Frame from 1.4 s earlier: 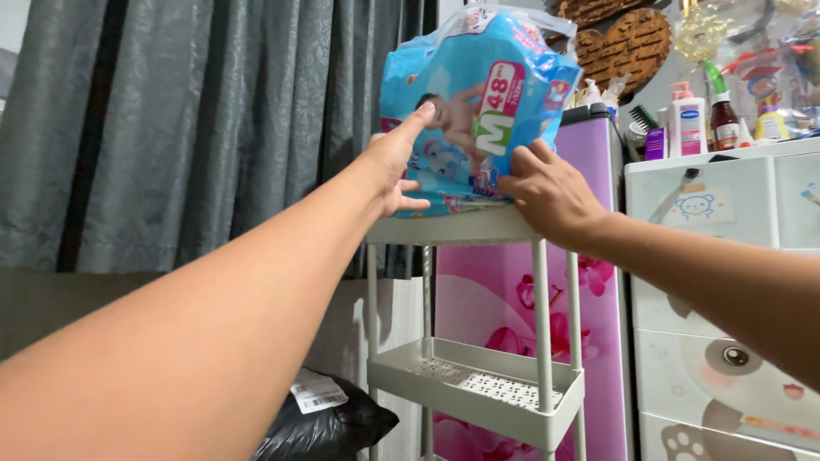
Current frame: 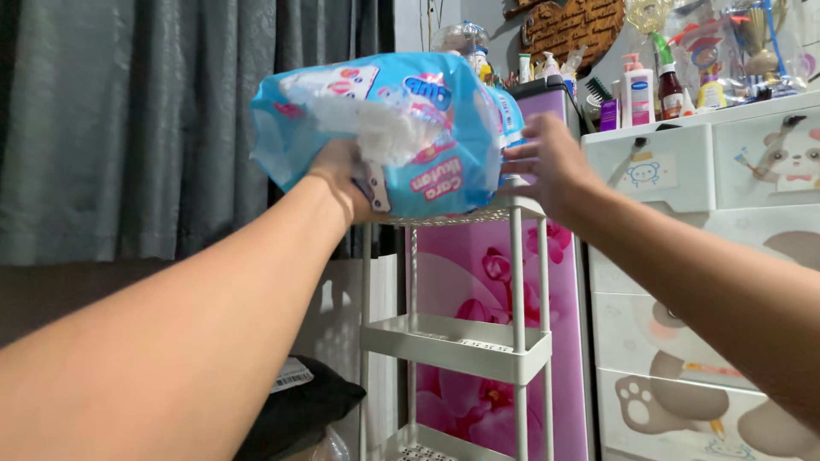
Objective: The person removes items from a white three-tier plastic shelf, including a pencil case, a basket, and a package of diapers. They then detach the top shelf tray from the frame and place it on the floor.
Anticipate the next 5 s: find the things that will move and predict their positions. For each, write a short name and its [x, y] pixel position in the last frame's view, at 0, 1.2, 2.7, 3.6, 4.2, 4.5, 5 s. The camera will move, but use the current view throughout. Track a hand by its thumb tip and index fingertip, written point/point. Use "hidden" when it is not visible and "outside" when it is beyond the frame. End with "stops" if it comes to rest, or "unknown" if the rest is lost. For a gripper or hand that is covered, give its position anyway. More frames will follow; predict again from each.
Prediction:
blue diaper package: [391, 138] [378, 389] outside outside outside outside outside
left hand: [369, 132]/[404, 136] [358, 319]/[384, 323] [435, 401]/[442, 426] outside outside outside outside
right hand: [531, 116]/[521, 127] [480, 307]/[492, 317] [637, 429]/outside outside outside outside outside

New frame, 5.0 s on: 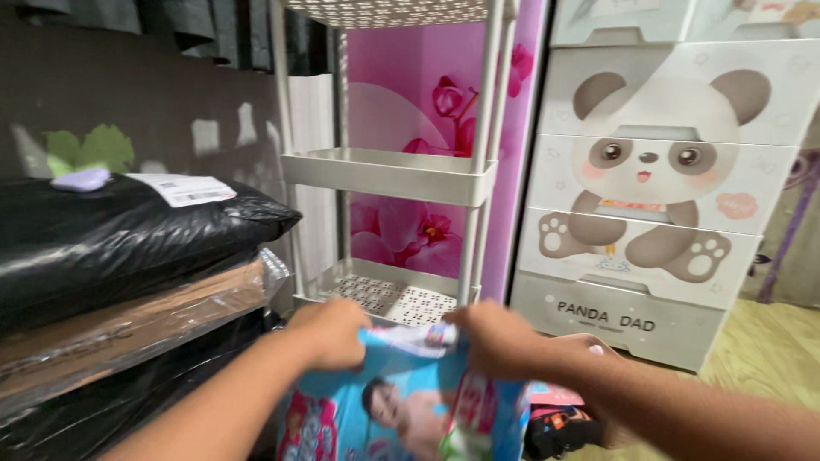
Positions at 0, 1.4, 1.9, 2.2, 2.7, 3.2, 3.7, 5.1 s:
blue diaper package: [404, 403] [770, 431] [589, 380] [589, 380] [589, 380] [589, 380] [589, 380] [687, 442]
left hand: [353, 367]/[361, 349] [620, 296]/[598, 259] [547, 248]/[540, 226] [448, 214]/[444, 198] [256, 212]/[244, 186] [264, 233]/[246, 211] [281, 235]/[263, 205] [482, 295]/[460, 288]
right hand: [478, 356]/[447, 329] [734, 412]/[749, 399] [563, 244]/[576, 225] [461, 227]/[460, 187] [403, 241]/[384, 197] [456, 203]/[423, 183] [453, 200]/[410, 173] [702, 455]/[696, 455]

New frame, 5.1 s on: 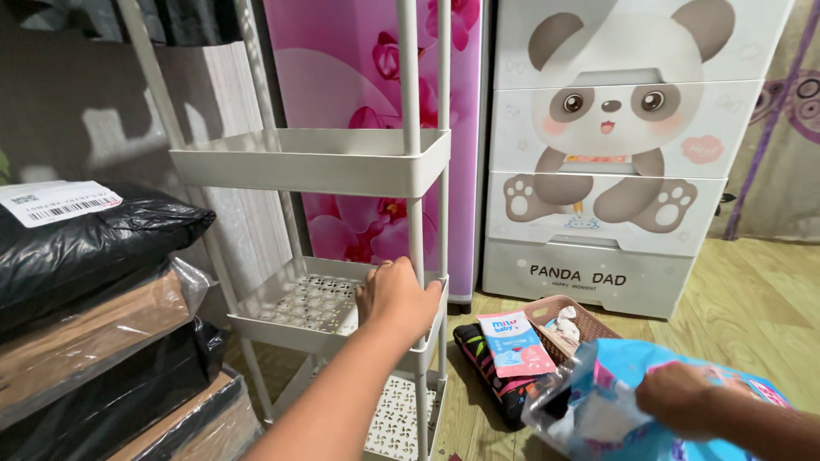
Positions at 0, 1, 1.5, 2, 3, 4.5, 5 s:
blue diaper package: [660, 403] [657, 376] [648, 393] [639, 399] [614, 399] [765, 360] [775, 383]
left hand: [435, 286]/[411, 279] [423, 275]/[408, 273] [424, 276]/[410, 270] [427, 279]/[412, 271] [423, 283]/[410, 275] [421, 278]/[409, 271] [417, 282]/[406, 272]
right hand: [674, 412]/[668, 413] [724, 399]/[704, 381] [659, 375]/[713, 404] [619, 377]/[582, 341] [540, 435]/[545, 376] [795, 175]/[811, 178] [789, 271]/[790, 270]

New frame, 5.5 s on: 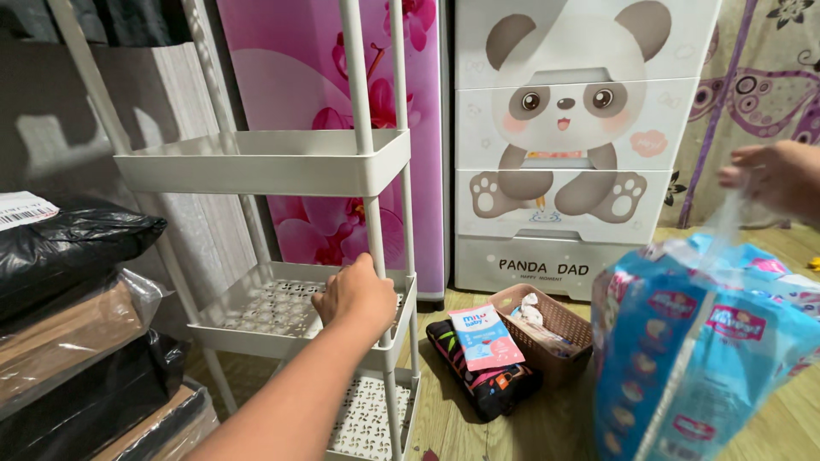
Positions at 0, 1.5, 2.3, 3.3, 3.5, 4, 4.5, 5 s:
blue diaper package: [705, 352] [682, 355] hidden hidden hidden hidden hidden hidden
left hand: [384, 283]/[372, 275] [342, 251]/[316, 236] [84, 240]/[94, 229] outside outside outside outside outside
right hand: [724, 165]/[716, 166] [453, 223]/[460, 198] [282, 206]/[253, 182] outside outside outside outside outside

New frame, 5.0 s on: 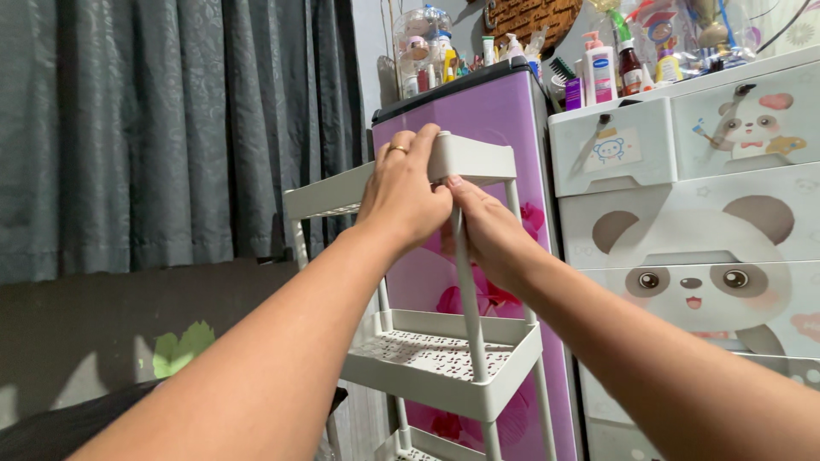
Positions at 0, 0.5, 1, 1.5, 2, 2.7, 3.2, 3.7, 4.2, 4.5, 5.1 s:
white tiered plastic shelf rack: [436, 359] [436, 359] [430, 363] [407, 366] [409, 360] [412, 359] [414, 366] [431, 357] [423, 361] stops
left hand: [445, 183]/[431, 125] [458, 206]/[420, 127] [366, 209]/[342, 149] [328, 284]/[321, 267] [336, 350]/[329, 330] [333, 329]/[325, 306] [413, 192]/[389, 143] [424, 181]/[406, 135] [421, 182]/[413, 134] [414, 185]/[414, 137] [411, 176]/[410, 132]
right hand: [457, 179]/[440, 207] [508, 216]/[513, 197] [493, 237]/[490, 220] [453, 267]/[456, 244] [457, 335]/[458, 321] [458, 255]/[450, 268] [427, 187]/[409, 197] [436, 180]/[420, 192] [438, 176]/[422, 195] [440, 180]/[423, 194] [434, 172]/[413, 191]

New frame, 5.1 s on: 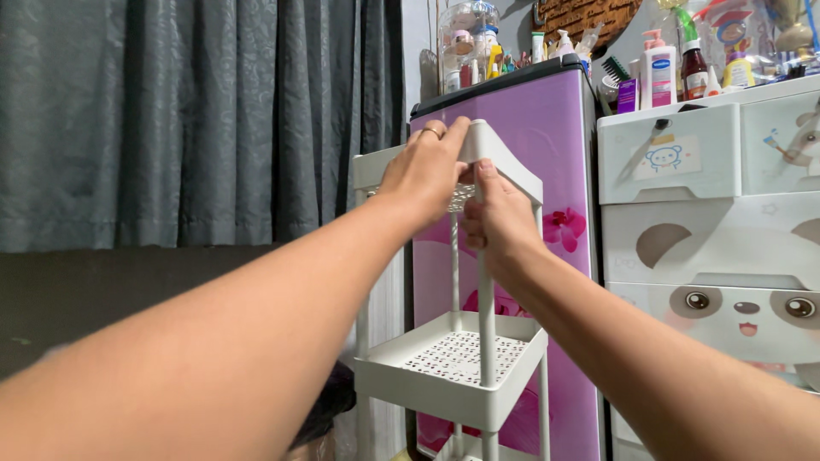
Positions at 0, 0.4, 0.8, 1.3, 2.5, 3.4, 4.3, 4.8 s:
white tiered plastic shelf rack: [455, 362] [447, 363] [469, 358] [479, 367] [478, 355] [489, 358] [497, 364] [497, 361]
left hand: [459, 168]/[462, 122] [453, 170]/[440, 122] [476, 210]/[469, 227] [422, 184]/[424, 243] [398, 250]/[374, 242] [527, 205]/[550, 128] [554, 172]/[551, 123] [559, 166]/[545, 120]
right hand: [484, 165]/[460, 184] [469, 199]/[446, 218] [540, 256]/[532, 267] [586, 280]/[600, 262] [587, 314]/[593, 307] [594, 167]/[570, 177] [589, 163]/[560, 174] [581, 160]/[554, 173]

